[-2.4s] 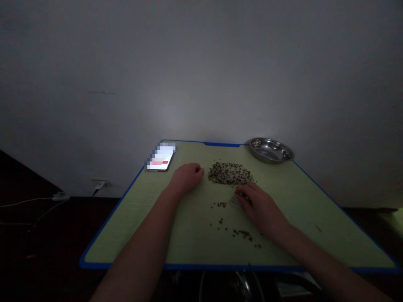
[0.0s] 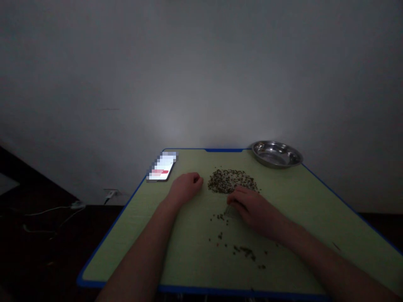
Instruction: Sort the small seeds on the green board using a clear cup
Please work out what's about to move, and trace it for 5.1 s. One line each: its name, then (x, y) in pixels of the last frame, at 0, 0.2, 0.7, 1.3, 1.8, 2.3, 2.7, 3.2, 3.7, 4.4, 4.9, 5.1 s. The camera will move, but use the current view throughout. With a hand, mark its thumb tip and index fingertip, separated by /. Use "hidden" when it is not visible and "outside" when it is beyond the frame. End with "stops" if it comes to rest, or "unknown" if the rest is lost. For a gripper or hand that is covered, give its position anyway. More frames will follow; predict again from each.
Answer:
clear plastic scraper: (235, 213) (233, 215) (237, 206) (236, 208) (236, 207) (231, 215) (236, 205) (235, 205) (237, 207) (237, 209) (237, 196) (241, 194)
left hand: (201, 179)/(198, 186) (201, 179)/(198, 185) (201, 179)/(198, 185) (201, 179)/(199, 186) (201, 179)/(199, 185) (200, 178)/(201, 177) (200, 180)/(201, 178) stops
right hand: (233, 202)/(229, 207) (231, 205)/(227, 210) (235, 195)/(230, 198) (235, 198)/(230, 202) (235, 198)/(229, 201) (228, 206)/(222, 209) (235, 194)/(228, 196) (235, 195)/(227, 196) (235, 198)/(230, 201) (235, 199)/(229, 202) (236, 188)/(230, 190) (240, 187)/(234, 187)

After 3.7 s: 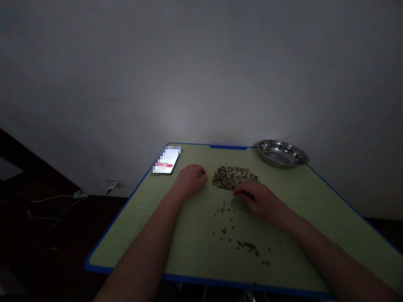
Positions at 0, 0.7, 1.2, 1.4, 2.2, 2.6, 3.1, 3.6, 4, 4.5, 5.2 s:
clear plastic scraper: (241, 203) (240, 205) (241, 192) (245, 190) (225, 194) (217, 218) (222, 232) (220, 253) (233, 234) (292, 210) (262, 229)
right hand: (240, 194)/(233, 197) (239, 195)/(232, 198) (240, 185)/(234, 186) (245, 184)/(239, 184) (224, 188)/(218, 188) (215, 210)/(208, 214) (220, 223)/(214, 227) (218, 239)/(213, 251) (233, 223)/(227, 229) (286, 197)/(278, 197) (262, 216)/(255, 213)

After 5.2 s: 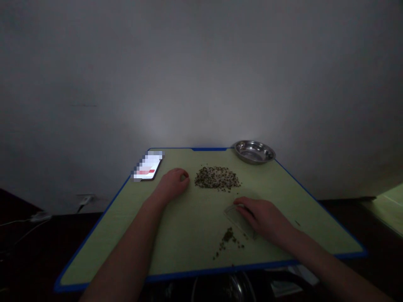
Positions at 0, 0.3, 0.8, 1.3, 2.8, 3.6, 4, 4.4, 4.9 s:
clear plastic scraper: (240, 220) (229, 231) (227, 250) (228, 256) (280, 224) (222, 180) (212, 168) (193, 179) (214, 178)
left hand: (188, 179)/(189, 178) (188, 179)/(189, 178) (188, 179)/(189, 178) (188, 179)/(189, 178) (187, 179)/(187, 178) (185, 179)/(186, 179) (184, 179)/(186, 179) (179, 177)/(182, 174) (179, 178)/(182, 174)
right hand: (240, 208)/(234, 207) (226, 216)/(226, 218) (220, 237)/(226, 234) (219, 245)/(225, 242) (273, 213)/(270, 217) (217, 176)/(218, 176) (214, 163)/(211, 162) (193, 173)/(190, 170) (215, 168)/(211, 167)

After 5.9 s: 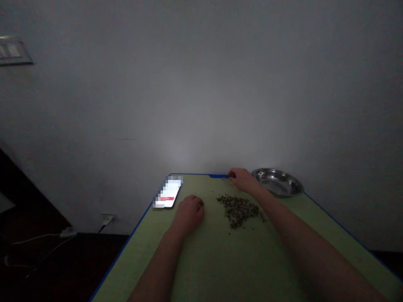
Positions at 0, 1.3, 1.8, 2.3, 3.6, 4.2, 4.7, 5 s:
clear plastic scraper: (234, 184) (252, 228) (254, 230) (266, 244) (283, 267) (280, 273) (283, 277) (282, 277)
pile of mixed small seeds: (239, 210) (238, 216) (238, 217) (243, 224) stops
right hand: (232, 178)/(228, 177) (253, 225)/(251, 228) (253, 228)/(251, 232) (265, 234)/(260, 235) (274, 251)/(269, 250) (270, 254)/(264, 253) (273, 259)/(269, 260) (272, 261)/(268, 263)

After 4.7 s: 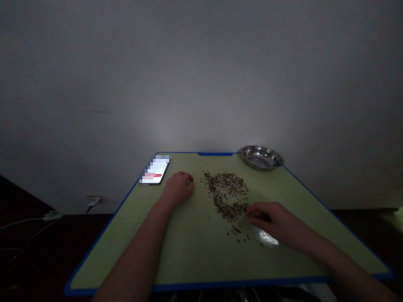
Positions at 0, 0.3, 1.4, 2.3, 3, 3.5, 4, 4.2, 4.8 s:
clear plastic scraper: (257, 232) (257, 231) (247, 228) (234, 212) (247, 216) (238, 218) (218, 207) (220, 200) (214, 224)
right hand: (250, 219)/(247, 220) (249, 221)/(246, 223) (244, 218)/(239, 220) (228, 205)/(225, 205) (241, 208)/(238, 212) (233, 209)/(231, 213) (216, 198)/(213, 199) (215, 194)/(213, 194) (208, 217)/(204, 220)

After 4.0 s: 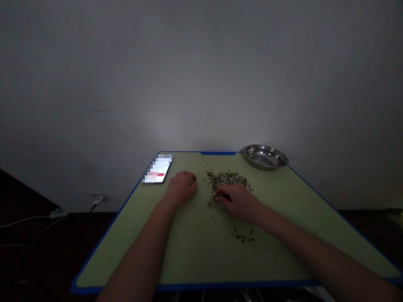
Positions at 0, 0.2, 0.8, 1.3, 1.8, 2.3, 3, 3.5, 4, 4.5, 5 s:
clear plastic scraper: (222, 206) (224, 199) (217, 224) (235, 233) (258, 226) (287, 246) (250, 240) (239, 244) (240, 254) (245, 267) (246, 270)
right hand: (219, 198)/(217, 198) (218, 194)/(217, 193) (212, 216)/(207, 219) (230, 225)/(226, 228) (251, 220)/(248, 222) (281, 229)/(276, 228) (249, 227)/(242, 222) (232, 233)/(236, 231) (229, 244)/(233, 238) (231, 261)/(234, 252) (232, 258)/(230, 261)

